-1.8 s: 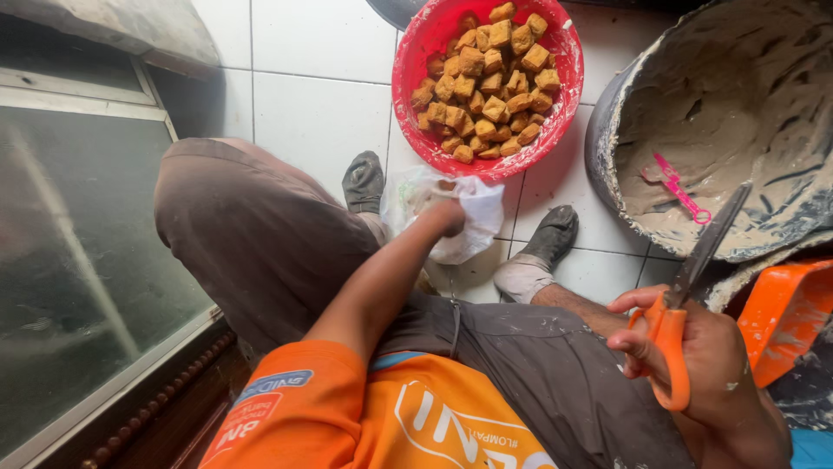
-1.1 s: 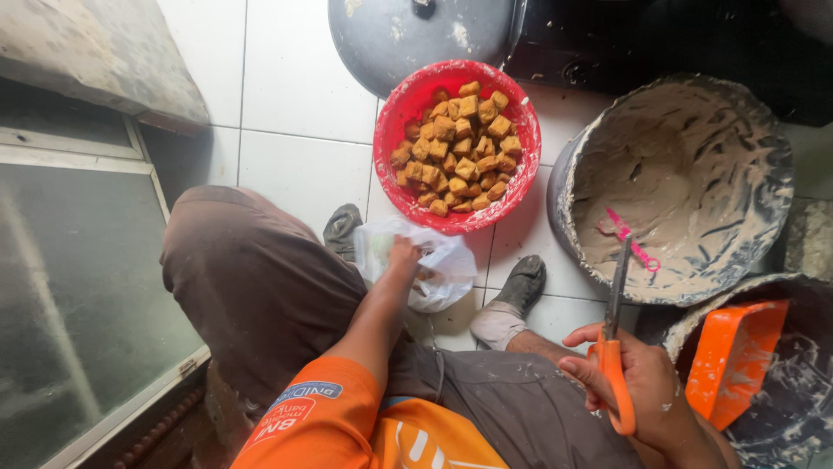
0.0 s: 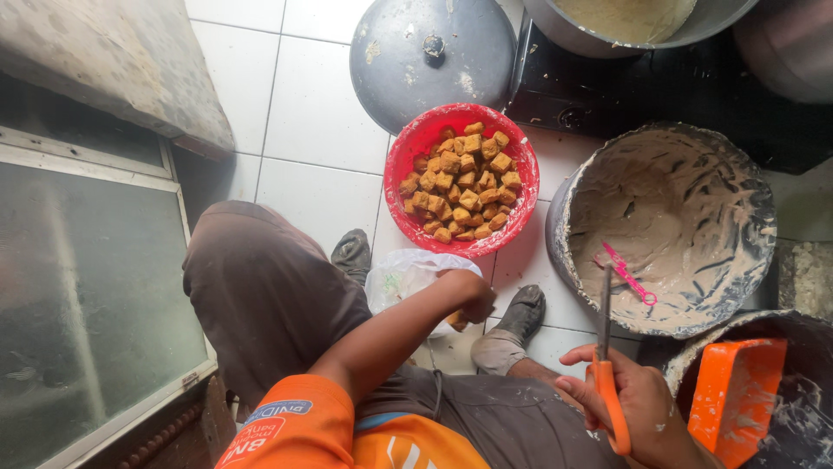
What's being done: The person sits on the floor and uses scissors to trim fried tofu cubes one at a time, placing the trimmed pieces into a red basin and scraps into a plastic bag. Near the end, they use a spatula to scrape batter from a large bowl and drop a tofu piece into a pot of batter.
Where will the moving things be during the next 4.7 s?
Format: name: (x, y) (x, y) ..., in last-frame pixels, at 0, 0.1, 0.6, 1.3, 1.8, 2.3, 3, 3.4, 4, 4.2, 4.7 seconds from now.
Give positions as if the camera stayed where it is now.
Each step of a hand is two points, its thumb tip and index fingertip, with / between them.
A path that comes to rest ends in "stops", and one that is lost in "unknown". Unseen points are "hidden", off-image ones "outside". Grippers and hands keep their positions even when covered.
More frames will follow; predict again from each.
orange-handled scissors: (603, 360) (626, 361) (691, 347) (730, 365) (599, 380) (612, 383) (637, 342) (635, 357) (609, 369) (589, 382) (602, 365)
handful of fried tofu cubes: (457, 319) (531, 315) (602, 311) (621, 329) (569, 236) (607, 320) (581, 332) (584, 345) (581, 248) (579, 251) (585, 285)
left hand: (463, 325)/(474, 314) (517, 331)/(527, 317) (603, 308)/(613, 286) (613, 332)/(625, 318) (563, 245)/(575, 241) (604, 336)/(605, 323) (597, 314)/(603, 312) (566, 295)/(597, 301) (565, 253)/(584, 259) (563, 250)/(582, 259) (579, 287)/(577, 293)
right hand: (563, 382)/(570, 365) (579, 380)/(583, 361) (630, 355)/(631, 341) (651, 355)/(660, 345) (645, 465)/(540, 372) (631, 463)/(551, 383) (592, 358)/(604, 342) (587, 387)/(592, 363) (625, 442)/(558, 366) (638, 466)/(535, 384) (583, 412)/(562, 385)

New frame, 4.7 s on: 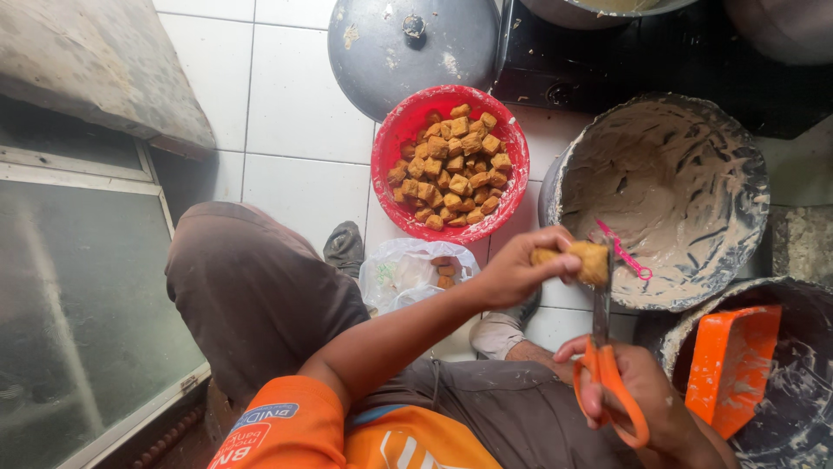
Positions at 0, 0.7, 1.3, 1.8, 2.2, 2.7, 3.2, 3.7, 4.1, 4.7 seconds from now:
orange-handled scissors: (600, 341) (578, 350) (590, 347) (640, 326) (651, 343) (649, 341) (649, 333) (631, 334) (666, 330) (594, 372)
handful of fried tofu cubes: (579, 262) (551, 216) (582, 267) hidden hidden hidden hidden hidden hidden hidden
handful of fried tofu cubes: hidden hidden hidden hidden hidden hidden hidden (513, 249) (611, 317) (569, 225)
left hand: (573, 265)/(572, 271) (534, 201)/(561, 209) (579, 269)/(596, 271) (474, 254)/(468, 257) (447, 292)/(448, 289) (448, 291)/(441, 265) (455, 273)/(449, 264) (536, 260)/(527, 262) (617, 321)/(626, 285) (555, 228)/(573, 224)
right hand: (583, 389)/(562, 363) (600, 416)/(529, 353) (575, 396)/(555, 358) (611, 360)/(596, 334) (609, 378)/(603, 348) (601, 373)/(599, 346) (598, 367)/(598, 340) (582, 365)/(586, 340) (610, 342)/(611, 320) (635, 449)/(532, 379)

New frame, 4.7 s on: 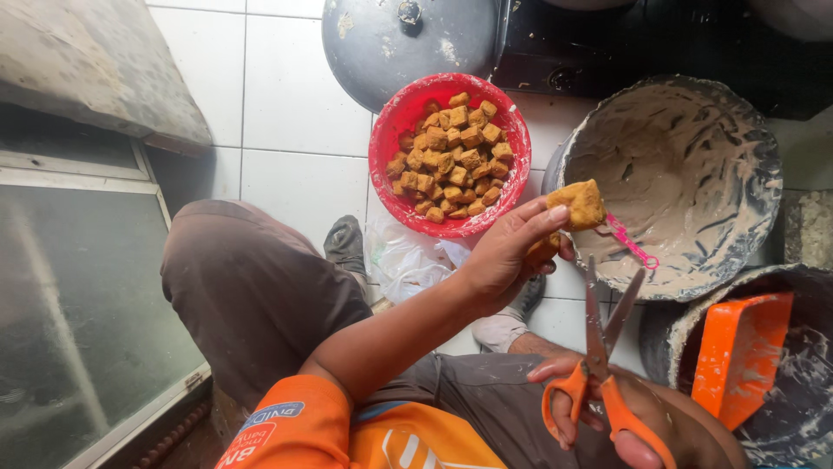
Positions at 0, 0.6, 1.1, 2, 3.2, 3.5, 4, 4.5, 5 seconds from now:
orange-handled scissors: (597, 365) (635, 324) (609, 320) (654, 326) (620, 333) (606, 328) (598, 329) (605, 347) (597, 360)
white plastic bag: (416, 261) (416, 261) (416, 261) (416, 261) (381, 255) (388, 257) (402, 255) stops
handful of fried tofu cubes: (570, 214) (570, 233) (524, 193) hidden hidden hidden hidden hidden hidden
handful of fried tofu cubes: hidden hidden hidden hidden hidden hidden (486, 267) (588, 228) (586, 282)
left hand: (555, 218)/(574, 213) (570, 242)/(567, 234) (518, 186)/(522, 163) (486, 189)/(473, 160) (427, 254)/(425, 257) (447, 270)/(438, 272) (492, 273)/(483, 272) (568, 234)/(581, 239) (581, 299)/(577, 298)
right hand: (640, 444)/(534, 372) (606, 366)/(591, 342) (604, 371)/(557, 336) (630, 369)/(609, 348) (582, 369)/(579, 345) (566, 367)/(569, 344) (561, 363)/(565, 340) (652, 429)/(542, 349) (606, 413)/(556, 385)

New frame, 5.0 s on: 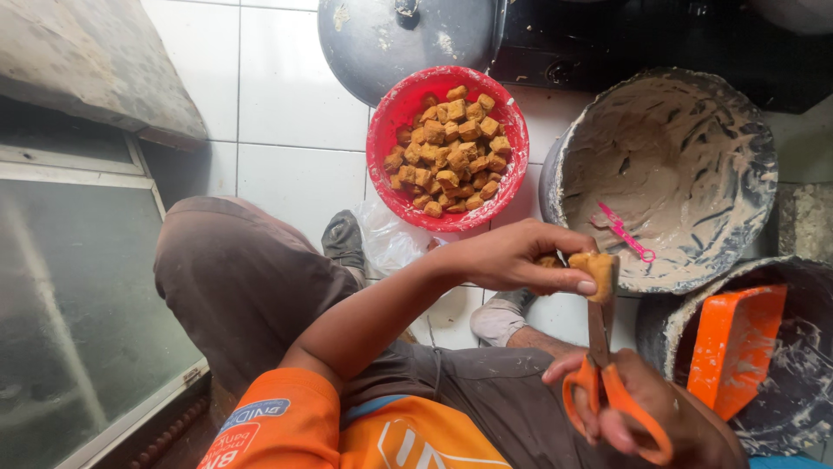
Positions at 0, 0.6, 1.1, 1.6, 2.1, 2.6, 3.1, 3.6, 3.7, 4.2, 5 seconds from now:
orange-handled scissors: (599, 352) (602, 326) (588, 341) (609, 316) (626, 343) (609, 335) (597, 341) (591, 337) (589, 337) (584, 340) (577, 333)
white plastic bag: (401, 242) (401, 242) (401, 242) (401, 242) (401, 242) (394, 246) (412, 253) (410, 258) (413, 257) (432, 262) (424, 264)
handful of fried tofu cubes: (588, 274) (489, 195) (588, 215) (587, 242) hidden hidden hidden hidden hidden hidden hidden
left hand: (584, 290)/(579, 290) (496, 187)/(500, 182) (569, 212)/(585, 206) (574, 239)/(575, 231) (441, 258)/(436, 256) (439, 258)/(441, 257) (445, 275)/(444, 272) (453, 268)/(450, 259) (456, 267)/(453, 257) (462, 280)/(467, 267) (435, 273)/(436, 269)
right hand: (608, 404)/(557, 377) (587, 375)/(566, 349) (636, 415)/(530, 346) (583, 361)/(575, 338) (596, 391)/(586, 359) (579, 379)/(575, 352) (558, 380)/(563, 354) (551, 374)/(556, 347) (549, 374)/(554, 346) (544, 372)/(551, 347) (541, 366)/(545, 339)

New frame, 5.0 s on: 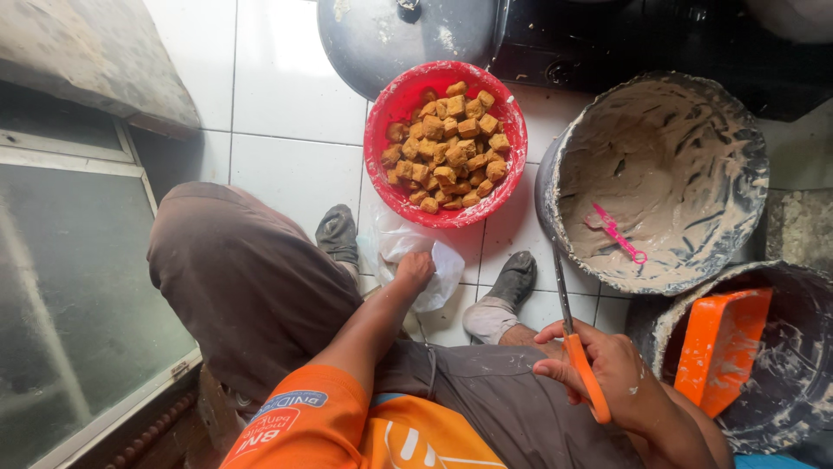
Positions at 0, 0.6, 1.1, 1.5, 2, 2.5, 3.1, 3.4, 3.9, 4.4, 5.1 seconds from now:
orange-handled scissors: (570, 332) (573, 334) (591, 349) (589, 354) (590, 339) (630, 313) (560, 353) (569, 350) (611, 345) (606, 336) (604, 319)
handful of fried tofu cubes: hidden hidden (560, 207) (571, 230) (577, 241) (522, 179) (548, 242) (558, 267) hidden hidden hidden
left hand: (428, 270)/(430, 266) (441, 269)/(440, 263) (561, 210)/(583, 185) (578, 239)/(594, 219) (582, 238)/(589, 231) (519, 187)/(525, 191) (518, 199)/(581, 192) (534, 241)/(592, 207) (471, 220)/(459, 221) (424, 268)/(427, 231) (402, 284)/(394, 267)
right hand: (534, 364)/(538, 338) (536, 363)/(543, 336) (622, 427)/(525, 350) (638, 423)/(547, 367) (624, 414)/(539, 350) (607, 361)/(590, 336) (613, 422)/(516, 374) (563, 407)/(536, 366) (593, 405)/(570, 364) (587, 385)/(567, 351) (578, 364)/(566, 336)

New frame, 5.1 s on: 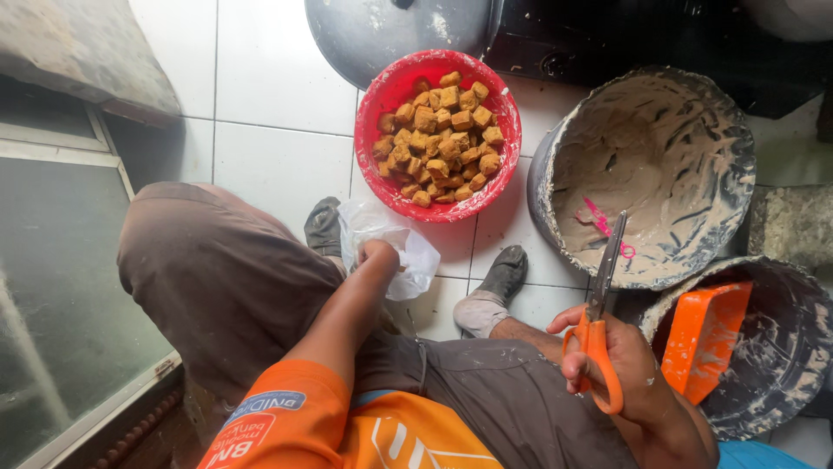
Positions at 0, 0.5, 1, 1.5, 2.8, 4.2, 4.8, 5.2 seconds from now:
orange-handled scissors: (594, 313) (586, 312) (579, 341) (583, 355) (583, 324) (603, 332) (565, 296) (565, 260)
white plastic bag: (393, 251) (399, 249) (399, 249) (399, 249) (399, 249) (391, 249) (495, 286) (503, 270)
fried tofu cube: hidden (498, 255) (597, 218) (604, 292) (600, 287) hidden hidden hidden
left hand: (391, 275)/(383, 258) (500, 256)/(498, 244) (587, 222)/(607, 197) (595, 302)/(603, 278) (594, 308)/(606, 276) (407, 255)/(413, 232) (494, 307)/(504, 305) (514, 260)/(525, 276)
right hand: (568, 358)/(556, 330) (566, 362)/(548, 330) (633, 419)/(521, 352) (631, 436)/(526, 341) (556, 370)/(553, 338) (577, 379)/(559, 336) (537, 331)/(559, 320) (528, 274)/(537, 265)

